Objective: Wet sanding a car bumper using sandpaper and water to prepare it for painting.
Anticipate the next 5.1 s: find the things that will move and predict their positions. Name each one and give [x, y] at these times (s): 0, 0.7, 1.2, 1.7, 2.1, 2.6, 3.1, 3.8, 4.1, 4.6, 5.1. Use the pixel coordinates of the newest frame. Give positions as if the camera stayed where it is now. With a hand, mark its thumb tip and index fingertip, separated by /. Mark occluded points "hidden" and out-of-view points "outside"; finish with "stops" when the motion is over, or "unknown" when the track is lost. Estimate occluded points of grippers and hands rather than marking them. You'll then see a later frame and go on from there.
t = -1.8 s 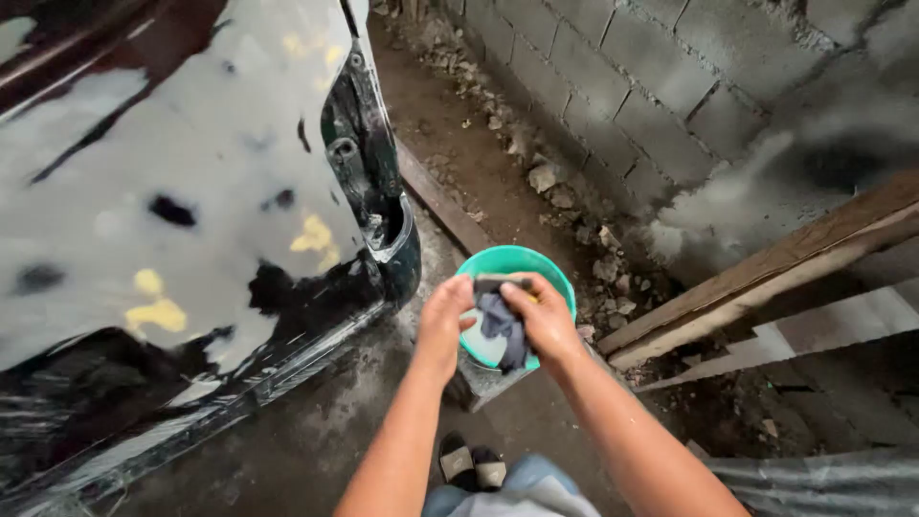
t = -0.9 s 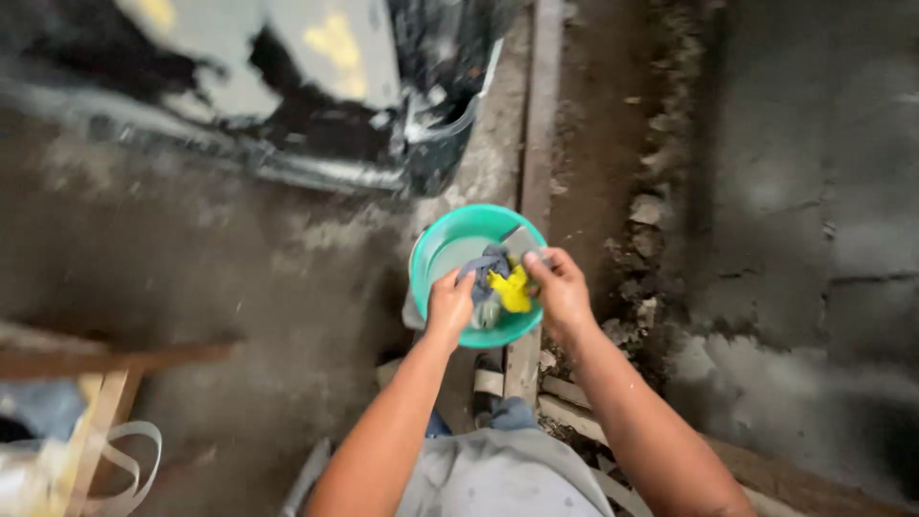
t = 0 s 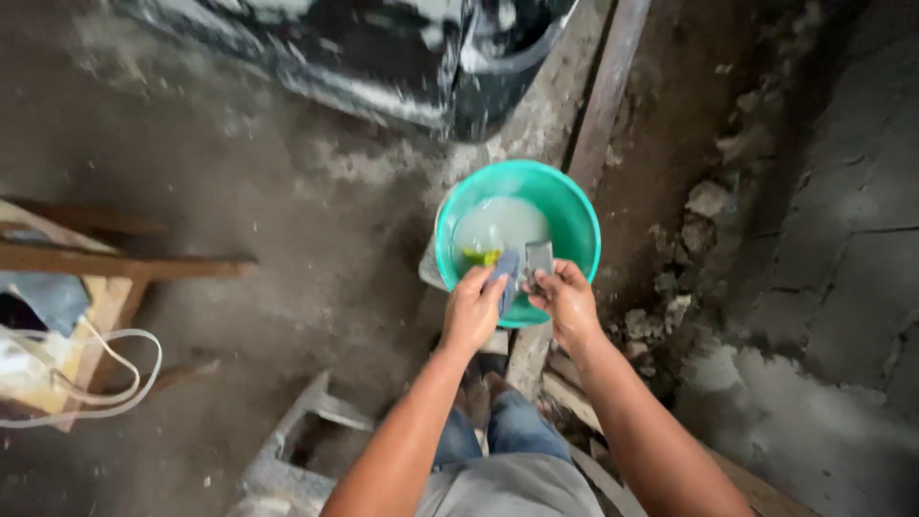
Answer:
small sandpaper-wrapped sanding block: [538, 260] [518, 241] [524, 235] [489, 248] [484, 252] [486, 241] [474, 245] [463, 236] [468, 241] [452, 263] [465, 264]
gray and yellow rag: [498, 269] [495, 237] [481, 207] [481, 207] [481, 207] [481, 207] [481, 207] [502, 272] [514, 263] [494, 245] [507, 252]
left hand: [503, 276]/[497, 266] [500, 272]/[493, 258] [487, 265]/[466, 231] [490, 260]/[489, 267] [481, 248]/[489, 257] [479, 248]/[488, 238] [476, 253]/[481, 235] [461, 252]/[467, 232] [461, 239]/[473, 232] [448, 262]/[455, 255] [469, 266]/[471, 272]
right hand: [540, 275]/[541, 268] [524, 250]/[521, 241] [529, 248]/[525, 232] [505, 263]/[509, 252] [497, 267]/[497, 251] [498, 261]/[500, 238] [506, 254]/[512, 238] [503, 290]/[505, 278] [544, 282]/[536, 269] [493, 274]/[498, 245] [584, 274]/[577, 251]

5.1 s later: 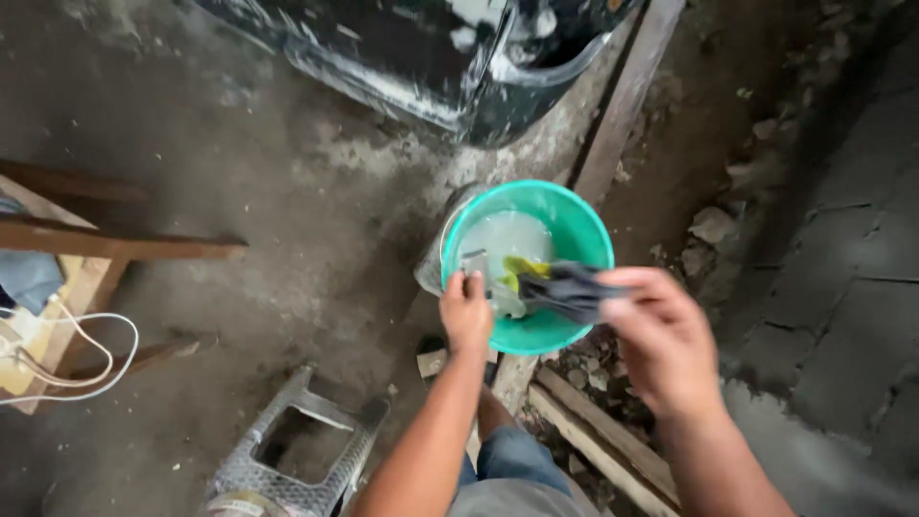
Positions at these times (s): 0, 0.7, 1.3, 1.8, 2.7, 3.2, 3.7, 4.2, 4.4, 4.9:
small sandpaper-wrapped sanding block: [475, 271] [512, 257] outside outside outside outside outside outside outside outside
gray and yellow rag: [557, 287] [525, 257] outside outside hidden hidden hidden hidden hidden hidden
left hand: [480, 273]/[481, 279] [520, 258]/[514, 257] outside outside outside outside outside outside outside outside
right hand: [607, 302]/[601, 278] [546, 247]/[524, 251] outside outside outside outside outside outside outside outside

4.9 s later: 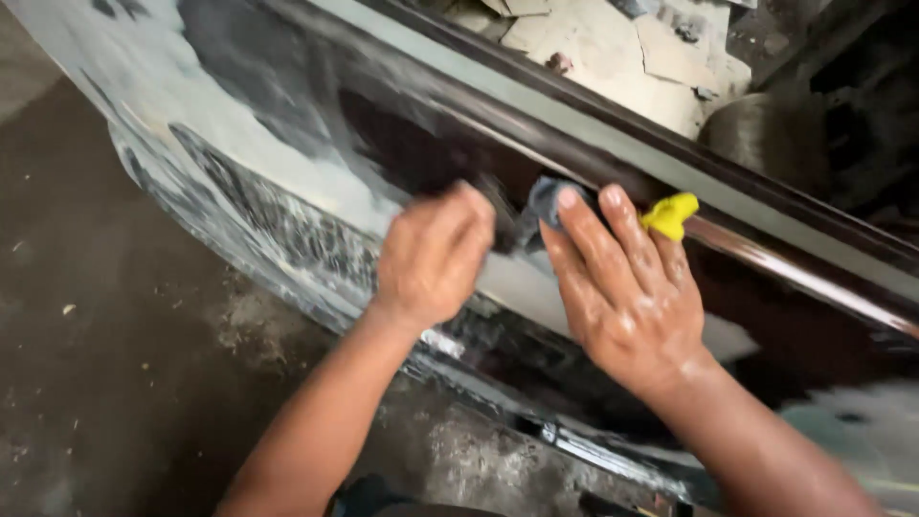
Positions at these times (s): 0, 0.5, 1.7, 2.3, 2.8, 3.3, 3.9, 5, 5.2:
small sandpaper-wrapped sanding block: [485, 204] [121, 20] outside outside outside outside outside [168, 138] [144, 8]
gray and yellow rag: [589, 208] [241, 52] outside outside [148, 33] outside [168, 10] outside outside
left hand: [455, 197]/[446, 210] [145, 47]/[108, 8] outside outside outside outside outside [157, 153]/[169, 131] [135, 51]/[147, 19]
right hand: [569, 256]/[551, 226] [273, 89]/[207, 46] outside outside [145, 38]/[156, 17] outside [170, 25]/outside [152, 1]/outside [175, 26]/outside

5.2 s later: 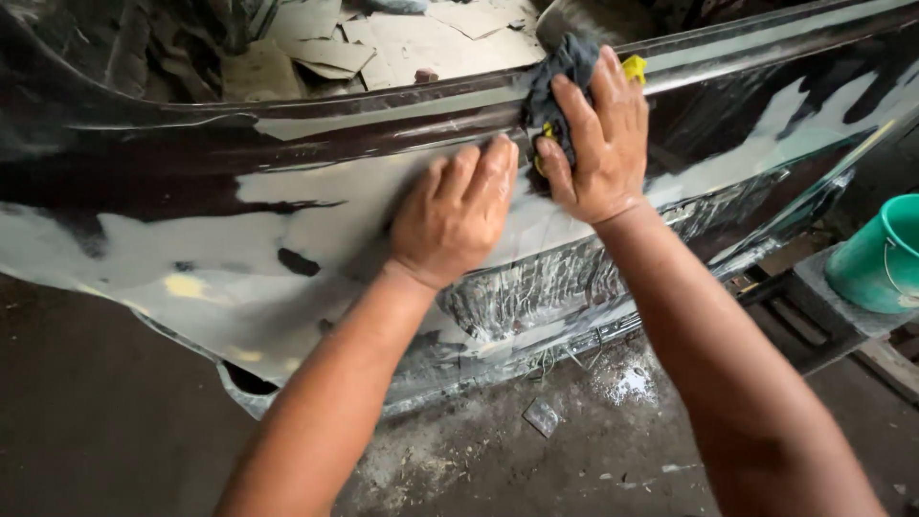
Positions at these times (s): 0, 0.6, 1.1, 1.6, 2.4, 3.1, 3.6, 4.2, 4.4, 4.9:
small sandpaper-wrapped sanding block: [505, 146] [535, 254] [505, 267] [512, 246] [441, 255] [277, 123] [322, 130] [436, 224] [450, 242] [498, 190]
gray and yellow rag: [567, 86] [591, 72] [646, 84] [620, 202] [452, 120] [510, 134] [484, 125] [482, 141] [535, 132] [614, 167]
left hand: [508, 187]/[510, 154] [533, 272]/[539, 239] [494, 286]/[506, 251] [503, 271]/[516, 235] [429, 261]/[428, 241] [315, 186]/[294, 147] [338, 193]/[336, 151] [421, 256]/[429, 224] [433, 258]/[442, 228] [486, 209]/[491, 176]
right hand: [547, 136]/[569, 78] [567, 102]/[600, 40] [609, 119]/[648, 72] [597, 201]/[652, 205] [448, 171]/[460, 120] [489, 165]/[522, 124] [467, 166]/[470, 120] [472, 174]/[477, 132] [498, 174]/[512, 131] [583, 179]/[632, 152]

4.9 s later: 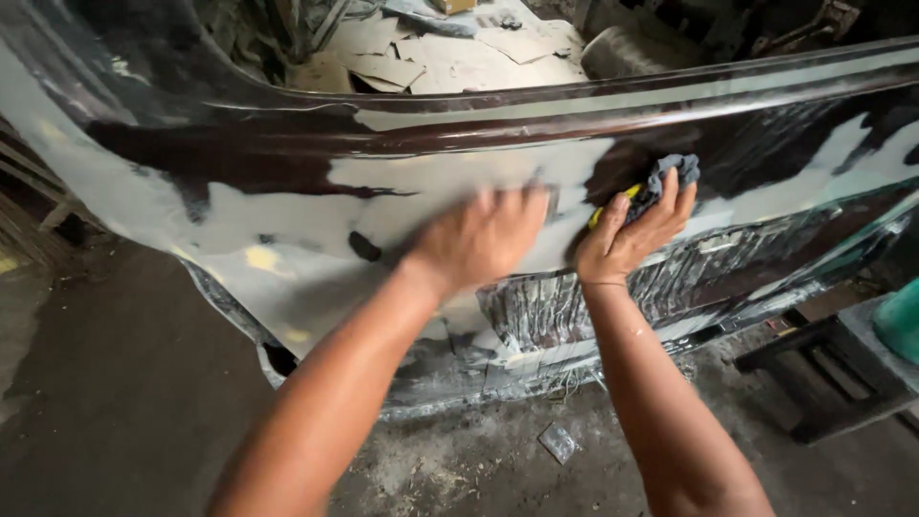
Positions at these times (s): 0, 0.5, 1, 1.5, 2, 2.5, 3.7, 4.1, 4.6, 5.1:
small sandpaper-wrapped sanding block: [544, 201] [574, 160] [419, 146] [247, 165] [295, 250] [318, 299] [236, 157] [348, 186] [343, 170] [395, 178]
gray and yellow rag: [656, 187] [648, 192] [633, 183] [364, 224] [38, 58] [157, 103] [422, 207] [429, 213] [500, 186] [494, 198]
left hand: [530, 219]/[539, 187] [559, 211]/[572, 169] [415, 174]/[415, 141] [254, 190]/[234, 163] [285, 277]/[280, 256] [307, 323]/[313, 301] [258, 198]/[248, 163] [343, 229]/[350, 210] [339, 196]/[333, 164] [381, 224]/[388, 181]
right hand: [623, 197]/[674, 173] [615, 200]/[667, 178] [600, 191]/[662, 177] [371, 259]/[355, 227] [56, 92]/[70, 78] [159, 161]/[153, 141] [417, 227]/[428, 178] [425, 231]/[433, 181] [485, 199]/[523, 152] [484, 208]/[513, 163]

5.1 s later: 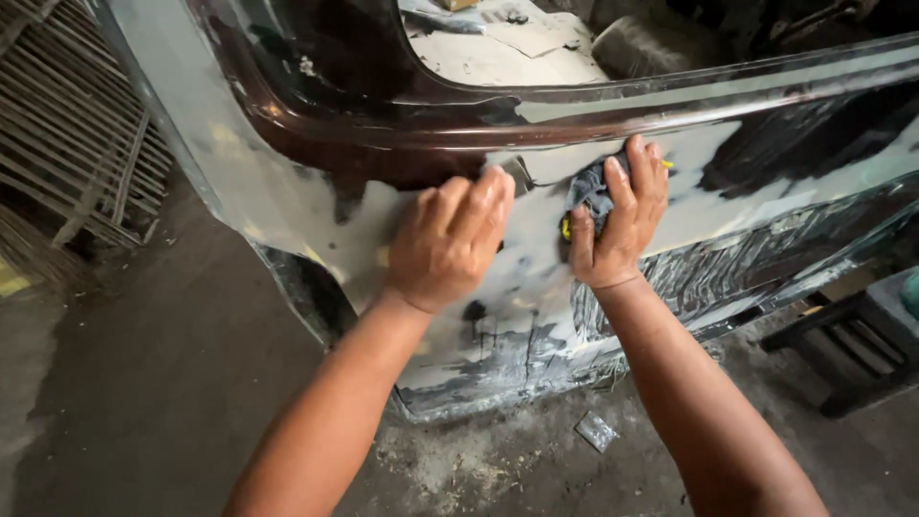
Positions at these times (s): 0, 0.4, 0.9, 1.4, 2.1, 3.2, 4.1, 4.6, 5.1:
small sandpaper-wrapped sanding block: [511, 178] [537, 207] [555, 179] [567, 170] [575, 262] [568, 274] [368, 207] [403, 290] [428, 325]
gray and yellow rag: [593, 194] [601, 195] [639, 163] [628, 165] [634, 170] [641, 168] [423, 153] [360, 210] [313, 234]
left hand: [494, 223]/[506, 182] [517, 244]/[533, 211] [544, 227]/[556, 195] [565, 209]/[565, 187] [558, 286]/[569, 256] [561, 299]/[561, 275] [377, 228]/[362, 204] [393, 317]/[397, 293] [420, 345]/[423, 328]
right hand: [581, 204]/[614, 160] [585, 210]/[617, 165] [625, 171]/[660, 125] [616, 178]/[645, 132] [625, 181]/[654, 134] [628, 183]/[655, 136] [424, 181]/[405, 159] [369, 240]/[335, 222] [318, 282]/[302, 265]

